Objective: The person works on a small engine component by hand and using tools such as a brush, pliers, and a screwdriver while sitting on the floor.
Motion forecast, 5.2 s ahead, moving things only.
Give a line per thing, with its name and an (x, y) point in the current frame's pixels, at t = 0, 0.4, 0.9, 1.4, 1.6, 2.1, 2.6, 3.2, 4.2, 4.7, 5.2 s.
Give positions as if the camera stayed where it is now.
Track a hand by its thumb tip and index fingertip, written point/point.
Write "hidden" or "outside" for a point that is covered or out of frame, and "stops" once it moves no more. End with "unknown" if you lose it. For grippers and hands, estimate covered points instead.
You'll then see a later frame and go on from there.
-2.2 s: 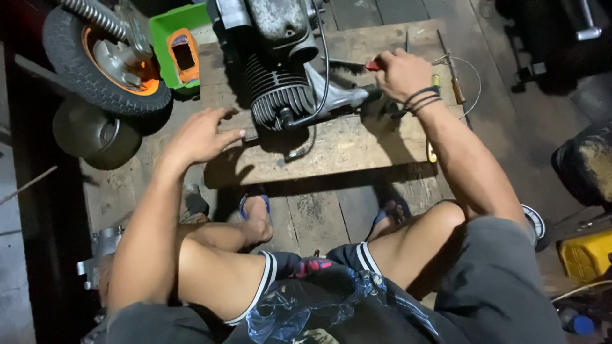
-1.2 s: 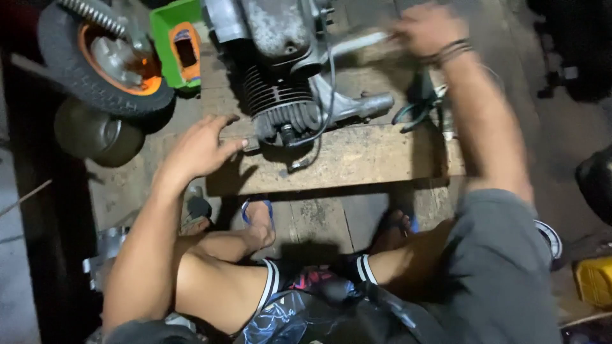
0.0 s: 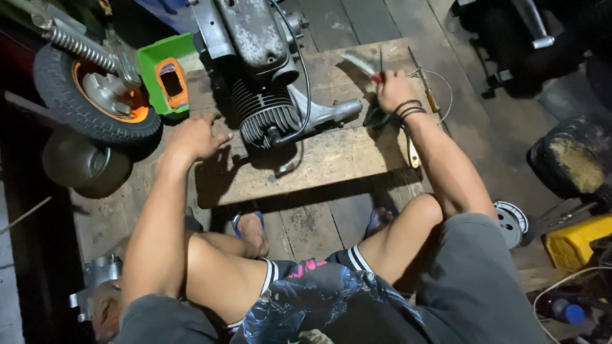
wire brush with red handle: (364, 68) (358, 86) stops
left hand: (225, 136)/(214, 121) (222, 145)/(217, 127) (234, 150)/(225, 134) (233, 123)/(228, 104) (228, 119)/(221, 105) (214, 141)/(208, 120) (219, 140)/(213, 138) (233, 140)/(229, 124) (284, 180)/(277, 172) (282, 166)/(282, 171) (257, 172)/(260, 167)
right hand: (376, 85)/(384, 81) (373, 110)/(380, 96) (363, 105)/(367, 94) (344, 106)/(343, 100) (345, 97)/(346, 91) (352, 101)/(359, 97) (331, 145)/(329, 134) (283, 146)/(283, 132) (291, 144)/(294, 123) (333, 125)/(340, 110) (329, 129)/(339, 119)

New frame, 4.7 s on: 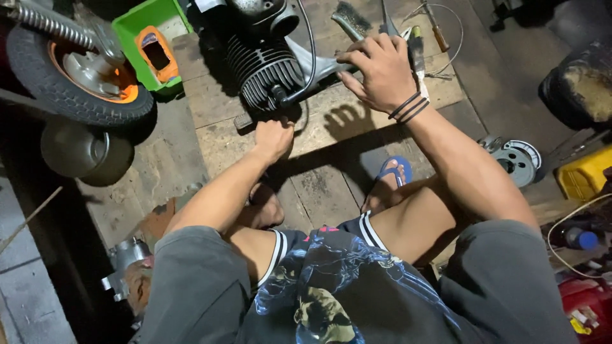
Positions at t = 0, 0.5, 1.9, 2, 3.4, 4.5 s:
paintbrush with pale yellow handle: (418, 62) (418, 62) (418, 62) (418, 62) (415, 69) (200, 125)
small metal bolt: hidden hidden (213, 112) (213, 113) (345, 104) (288, 112)
left hand: (285, 129)/(286, 134) (260, 138)/(263, 132) (208, 121)/(207, 116) (207, 123)/(207, 117) (341, 118)/(338, 112) (176, 135)/(179, 139)
right hand: (337, 73)/(343, 56) (332, 80)/(341, 68) (339, 79)/(344, 70) (341, 80)/(344, 71) (417, 96)/(436, 96) (228, 66)/(223, 56)

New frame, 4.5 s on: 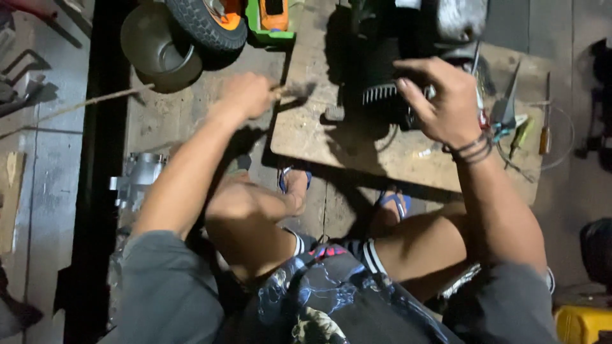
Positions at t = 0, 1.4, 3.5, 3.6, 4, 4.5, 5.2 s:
paintbrush with pale yellow handle: (287, 93) (320, 3) hidden hidden (544, 206) (531, 197) (531, 206)
left hand: (274, 96)/(271, 100) (306, 10)/(311, 15) unknown
right hand: (399, 79)/(398, 66) (409, 87)/(407, 75) (554, 132)/(547, 127) (570, 153)/(562, 154) (537, 190)/(548, 196) (527, 191)/(543, 197) (493, 191)/(501, 187)

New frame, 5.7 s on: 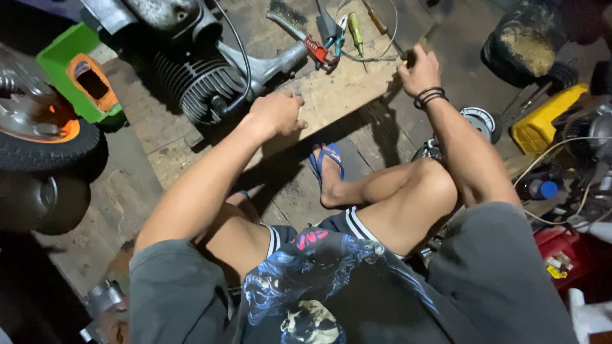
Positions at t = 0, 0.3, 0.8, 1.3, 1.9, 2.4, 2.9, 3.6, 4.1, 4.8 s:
paintbrush with pale yellow handle: (413, 57) (344, 18) outside outside stops
metal file with brown wooden handle: (374, 16) (374, 16) (374, 16) outside (368, 10) (313, 7) (309, 9) stops
loop of thin wire cable: (370, 29) (370, 29) (370, 29) (370, 29) (370, 29) (370, 29) (371, 20) (363, 8) (386, 62) (408, 114)
pliers with teal handles: (337, 36) (337, 36) (337, 36) (337, 36) (337, 36) (337, 36) (337, 36) (342, 39) (330, 26) (330, 26)
left hand: (307, 125)/(300, 102) (310, 108)/(299, 92) (306, 109)/(293, 90) (308, 108)/(297, 92) (309, 108)/(298, 89) (312, 105)/(300, 86) (319, 111)/(310, 92) (323, 109)/(310, 89) (311, 104)/(307, 86) (372, 98)/(372, 86)
right hand: (400, 63)/(406, 59) (343, 35)/(343, 21) (316, 22)/outside outside (364, 13)/(379, 25) (314, 13)/(323, 0) (391, 13)/(395, 16) outside unknown

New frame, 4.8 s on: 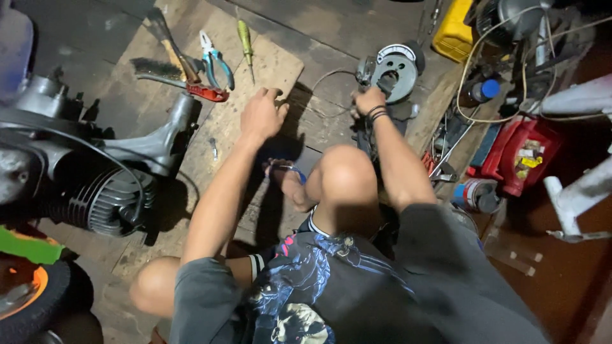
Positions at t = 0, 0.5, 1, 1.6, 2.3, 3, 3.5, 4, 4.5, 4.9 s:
small metal bolt: (213, 147) (213, 147) (213, 147) (213, 147) (213, 147) (213, 147) (213, 147) (208, 144) (200, 122) hidden
left hand: (286, 107)/(280, 94) (291, 119)/(288, 117) (302, 125)/(293, 115) (295, 127)/(286, 113) (107, 251)/(96, 251) (110, 258)/(82, 246) (140, 252)/(103, 239) (149, 261)/(126, 246) (132, 259)/(114, 252) (131, 274)/(114, 275)
right hand: (356, 93)/(358, 97) (369, 123)/(374, 124) (385, 137)/(391, 131) (387, 119)/(392, 116) unknown

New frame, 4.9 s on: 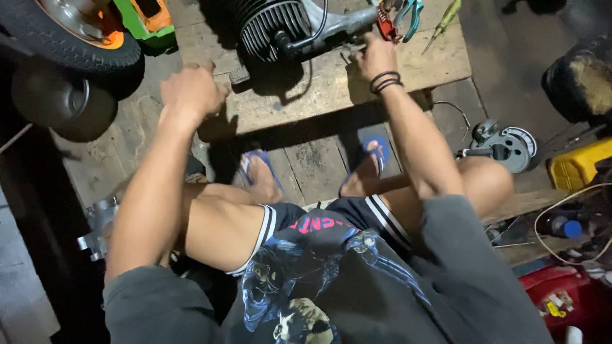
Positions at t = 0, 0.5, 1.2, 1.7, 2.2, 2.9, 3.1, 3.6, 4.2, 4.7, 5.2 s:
left hand: (227, 91)/(211, 81) (278, 104)/(271, 101) (296, 108)/(297, 93) (290, 110)/(291, 93) (290, 114)/(292, 96) (289, 113)/(285, 101) (287, 115)/(287, 99) (286, 114)/(283, 100) (285, 113)/(284, 99) (287, 114)/(288, 98) (288, 112)/(291, 92)
right hand: (355, 54)/(360, 43) (334, 53)/(340, 51) (337, 51)/(345, 51) (338, 54)/(344, 50) (336, 56)/(340, 54) (342, 48)/(347, 51) (337, 48)/(344, 47) (336, 46)/(343, 48) (342, 51)/(352, 47) (343, 53)/(351, 51) (338, 46)/(337, 45)

